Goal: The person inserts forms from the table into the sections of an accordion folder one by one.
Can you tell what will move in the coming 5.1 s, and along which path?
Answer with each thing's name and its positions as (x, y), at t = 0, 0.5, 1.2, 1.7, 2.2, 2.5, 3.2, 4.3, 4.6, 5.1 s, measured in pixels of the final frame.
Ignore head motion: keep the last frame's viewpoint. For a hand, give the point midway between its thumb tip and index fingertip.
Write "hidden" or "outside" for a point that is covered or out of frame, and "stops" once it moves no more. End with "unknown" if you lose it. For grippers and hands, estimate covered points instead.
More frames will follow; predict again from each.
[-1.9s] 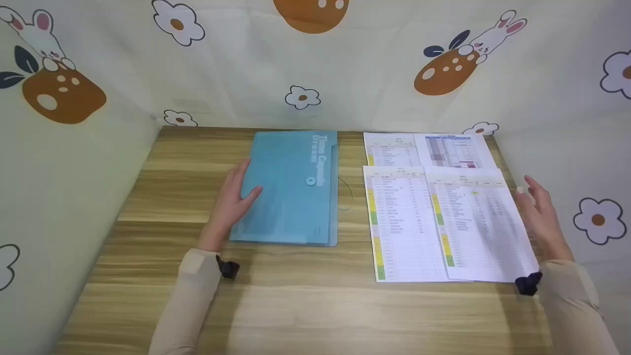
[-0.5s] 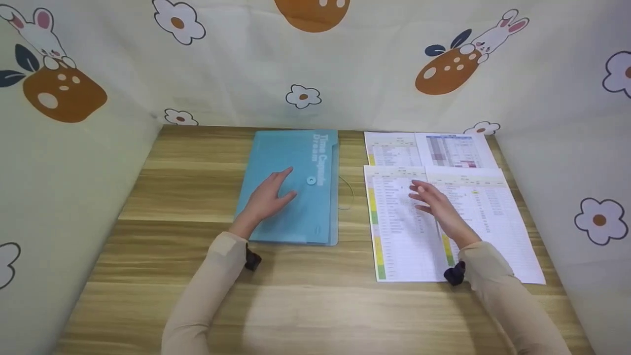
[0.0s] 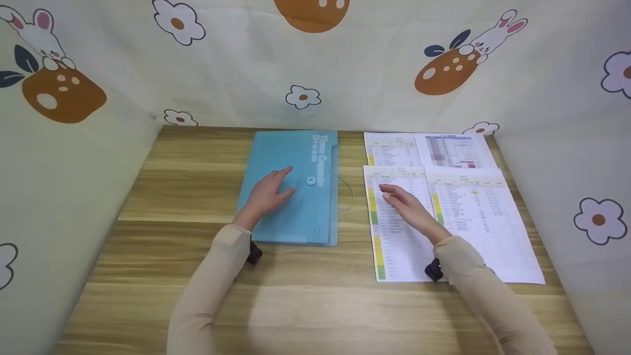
left hand: (289, 181) (298, 180) (313, 179) (313, 183) (314, 184) (314, 183) (321, 179) (326, 179) (319, 173) (303, 157)
right hand: (378, 194) (352, 203) (334, 226) (332, 234) stops

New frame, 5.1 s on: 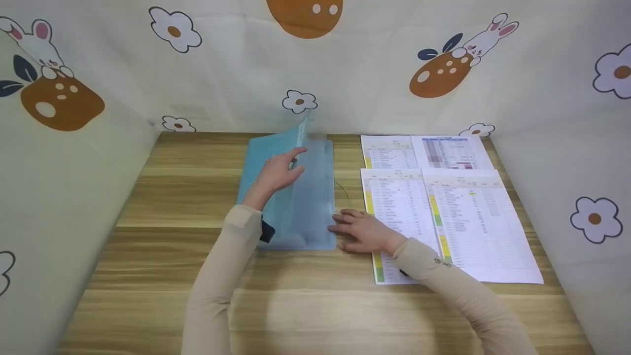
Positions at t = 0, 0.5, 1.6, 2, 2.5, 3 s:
left hand: (300, 160) (277, 153) (263, 151) stops

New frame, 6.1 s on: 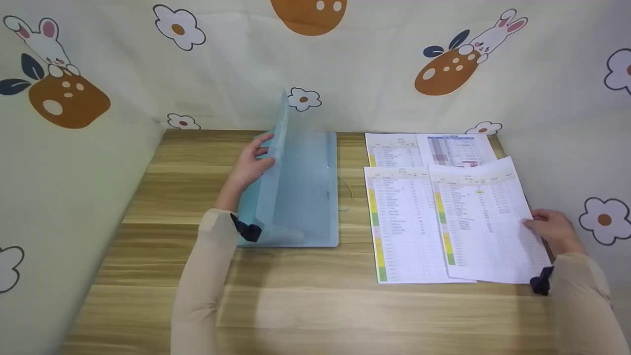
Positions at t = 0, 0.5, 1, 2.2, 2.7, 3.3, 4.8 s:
printed form with yellow-green margin: hidden (484, 211) (471, 193) (424, 185) (409, 183) (391, 179) (347, 166)

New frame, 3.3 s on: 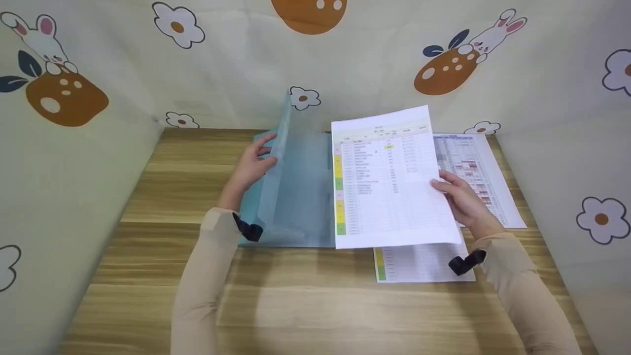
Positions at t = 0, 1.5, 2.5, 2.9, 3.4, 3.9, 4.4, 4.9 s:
printed form with yellow-green margin: (390, 178) (346, 165) (326, 166) (318, 167) stops
right hand: (426, 180) (384, 161) (361, 159) (350, 156) (345, 155) (341, 156) (336, 167) (337, 167)

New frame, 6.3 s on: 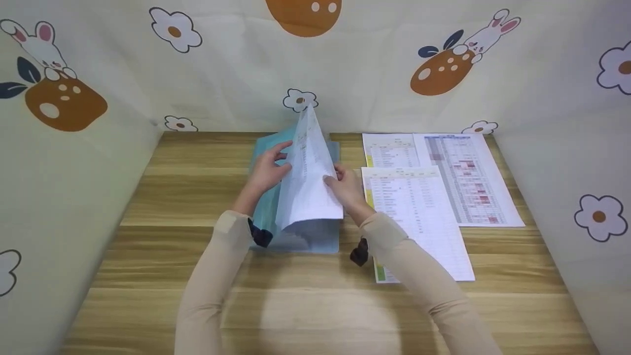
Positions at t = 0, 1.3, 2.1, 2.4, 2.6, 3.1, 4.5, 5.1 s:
left hand: (287, 155) (294, 159) (299, 160) stops
right hand: (323, 173) (325, 195) (334, 197) (330, 197) (337, 193) (323, 190) (310, 202) (309, 203)

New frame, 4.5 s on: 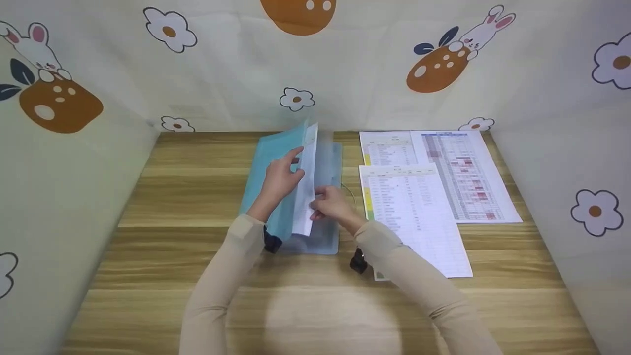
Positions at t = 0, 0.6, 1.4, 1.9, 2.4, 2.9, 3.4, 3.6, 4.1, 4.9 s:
printed form with yellow-green margin: (304, 181) (304, 183) (300, 183) (296, 180) (292, 179) stops
left hand: (298, 161) (298, 161) (293, 158) (284, 154) (280, 151) stops
right hand: (308, 201) (307, 202) (355, 181) (416, 184) (443, 199) (440, 205) (439, 205) (439, 205) (438, 208) (444, 207)

